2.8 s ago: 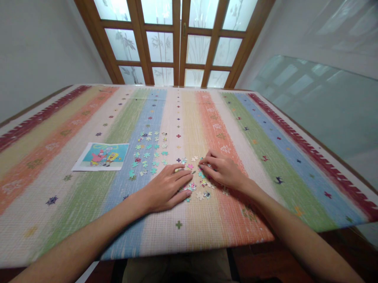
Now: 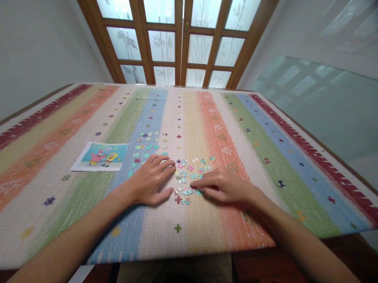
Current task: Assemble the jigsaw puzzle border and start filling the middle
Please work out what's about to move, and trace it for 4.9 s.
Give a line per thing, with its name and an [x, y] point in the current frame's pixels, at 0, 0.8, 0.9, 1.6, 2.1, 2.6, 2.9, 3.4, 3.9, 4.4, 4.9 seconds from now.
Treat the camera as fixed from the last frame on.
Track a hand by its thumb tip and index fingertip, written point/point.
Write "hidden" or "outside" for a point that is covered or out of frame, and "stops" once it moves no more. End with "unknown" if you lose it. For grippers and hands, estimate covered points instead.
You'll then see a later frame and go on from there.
puzzle piece with black patch: [207, 194] [207, 194] [207, 194] [207, 194] [207, 194] [207, 194] [207, 194] [207, 194] [207, 196] [192, 194] [187, 205]
left hand: [172, 188]/[177, 174] [176, 188]/[177, 176] [176, 188]/[178, 177] [180, 192]/[185, 175] [179, 191]/[184, 177] [179, 190]/[184, 177] [179, 190]/[184, 177] [180, 190]/[186, 179] [178, 188]/[188, 184] [190, 198]/[192, 199] [183, 207]/[183, 213]
right hand: [202, 189]/[191, 190] [204, 182]/[199, 185] [206, 178]/[200, 180] [221, 159]/[213, 161] [215, 181]/[211, 179] [216, 184]/[213, 185] [221, 186]/[217, 187] [218, 199]/[213, 194] [208, 199]/[209, 200] [196, 200]/[194, 201] [198, 193]/[203, 198]

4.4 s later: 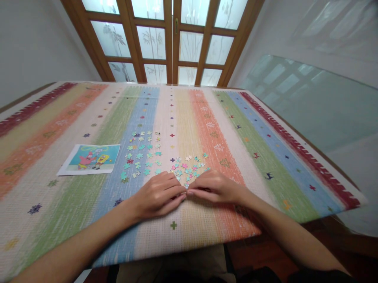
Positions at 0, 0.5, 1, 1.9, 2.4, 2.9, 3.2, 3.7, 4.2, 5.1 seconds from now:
puzzle piece with black patch: [187, 191] [182, 202] [116, 189] [120, 190] stops
left hand: [185, 195]/[186, 196] [177, 204]/[178, 210] [107, 199]/[113, 200] [116, 196]/[119, 195] [142, 194]/[144, 194] [171, 189]/[168, 194] [172, 194]/[175, 192] [173, 190]/[174, 178] [176, 193]/[175, 178] [174, 193]/[175, 178]
right hand: [190, 196]/[188, 198] [191, 190]/[197, 194] [204, 161]/[211, 175] [210, 149]/[215, 162] [216, 145]/[218, 155] [216, 148]/[223, 161] [213, 152]/[224, 166] [211, 155]/[223, 169] [211, 156]/[221, 170] [206, 161]/[206, 166]

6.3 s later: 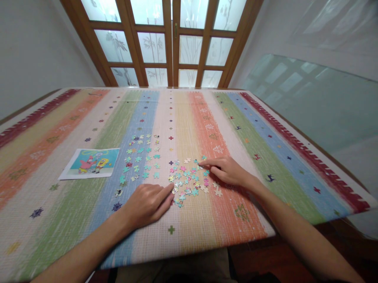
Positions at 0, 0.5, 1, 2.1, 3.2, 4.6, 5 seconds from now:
pale green and white puzzle piece: [178, 184] [178, 184] [177, 184] [136, 192] hidden [132, 191] [132, 191]
turquoise puzzle piece with beige back: [218, 192] [218, 192] [218, 192] [218, 192] [218, 192] [218, 192] [217, 181]
left hand: [172, 198]/[175, 189] [172, 198]/[175, 192] [171, 193]/[177, 187] [136, 188]/[131, 196] [186, 165]/[183, 164] [207, 194]/[205, 193] [209, 189]/[213, 191]
right hand: [210, 169]/[198, 168] [203, 169]/[201, 171] [202, 176]/[204, 178] [200, 180]/[207, 186] [208, 156]/[215, 166] [214, 177]/[215, 175] [215, 190]/[219, 193]

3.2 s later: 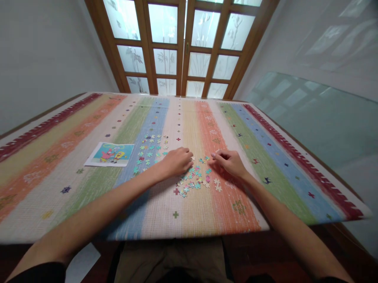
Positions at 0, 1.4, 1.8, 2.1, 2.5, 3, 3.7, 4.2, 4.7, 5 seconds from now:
turquoise puzzle piece with beige back: [218, 188] [218, 188] [217, 177] [218, 177] [218, 176] hidden hidden hidden hidden hidden
pile of colorful puzzle pieces: [193, 178] [193, 178] [193, 178] [193, 178] [193, 178] [191, 176] [188, 175] [185, 174] [190, 172] [190, 168]
left hand: [191, 163]/[188, 162] [208, 189]/[207, 188] [211, 184]/[214, 187] [205, 177]/[209, 178] [170, 167]/[179, 168] [178, 202]/[181, 203] [180, 206]/[185, 202] [179, 209]/[186, 197] [171, 207]/[179, 201] [173, 208]/[182, 202]
right hand: [211, 155]/[216, 165] [216, 175]/[216, 174] [215, 186]/[219, 189] [216, 181]/[224, 188] [216, 183]/[212, 172] [201, 181]/[199, 162] [197, 176]/[197, 151] [196, 179]/[192, 155] [177, 185]/[171, 172] [184, 178]/[179, 164]

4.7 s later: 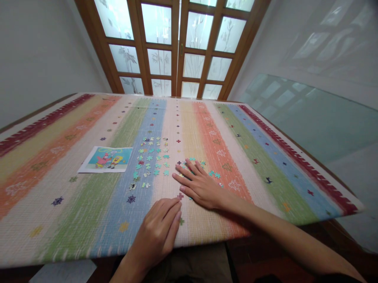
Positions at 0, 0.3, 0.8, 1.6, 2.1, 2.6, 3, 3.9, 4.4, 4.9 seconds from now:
pile of colorful puzzle pieces: [196, 175] [195, 172] [196, 169] [201, 168] [206, 165] [219, 153] [226, 144] [231, 142] stops
right hand: [181, 189]/[173, 176] [187, 181]/[181, 166] [186, 177]/[178, 166] [192, 186]/[184, 169] [193, 178]/[183, 168] [210, 162]/[202, 153] [219, 149]/[213, 142] [224, 150]/[224, 136] [220, 144]/[217, 138] [220, 143]/[218, 138]

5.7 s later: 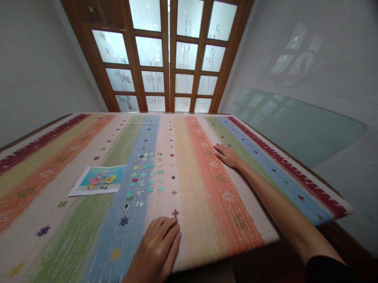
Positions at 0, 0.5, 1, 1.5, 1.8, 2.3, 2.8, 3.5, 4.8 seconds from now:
left hand: [175, 235]/[185, 227] [156, 224]/[159, 237] [116, 148]/[110, 165] [121, 156]/[110, 171] [125, 158]/[115, 173] [127, 160]/[119, 174] [130, 163]/[124, 172] [130, 163]/[130, 166] [129, 169]/[138, 159]
right hand: [214, 153]/[211, 147] [245, 135]/[227, 133] [240, 137]/[230, 146] [221, 157]/[230, 169] [217, 160]/[227, 173] [220, 160]/[230, 172] [218, 161]/[228, 173] [219, 160]/[228, 173] [220, 160]/[225, 173]

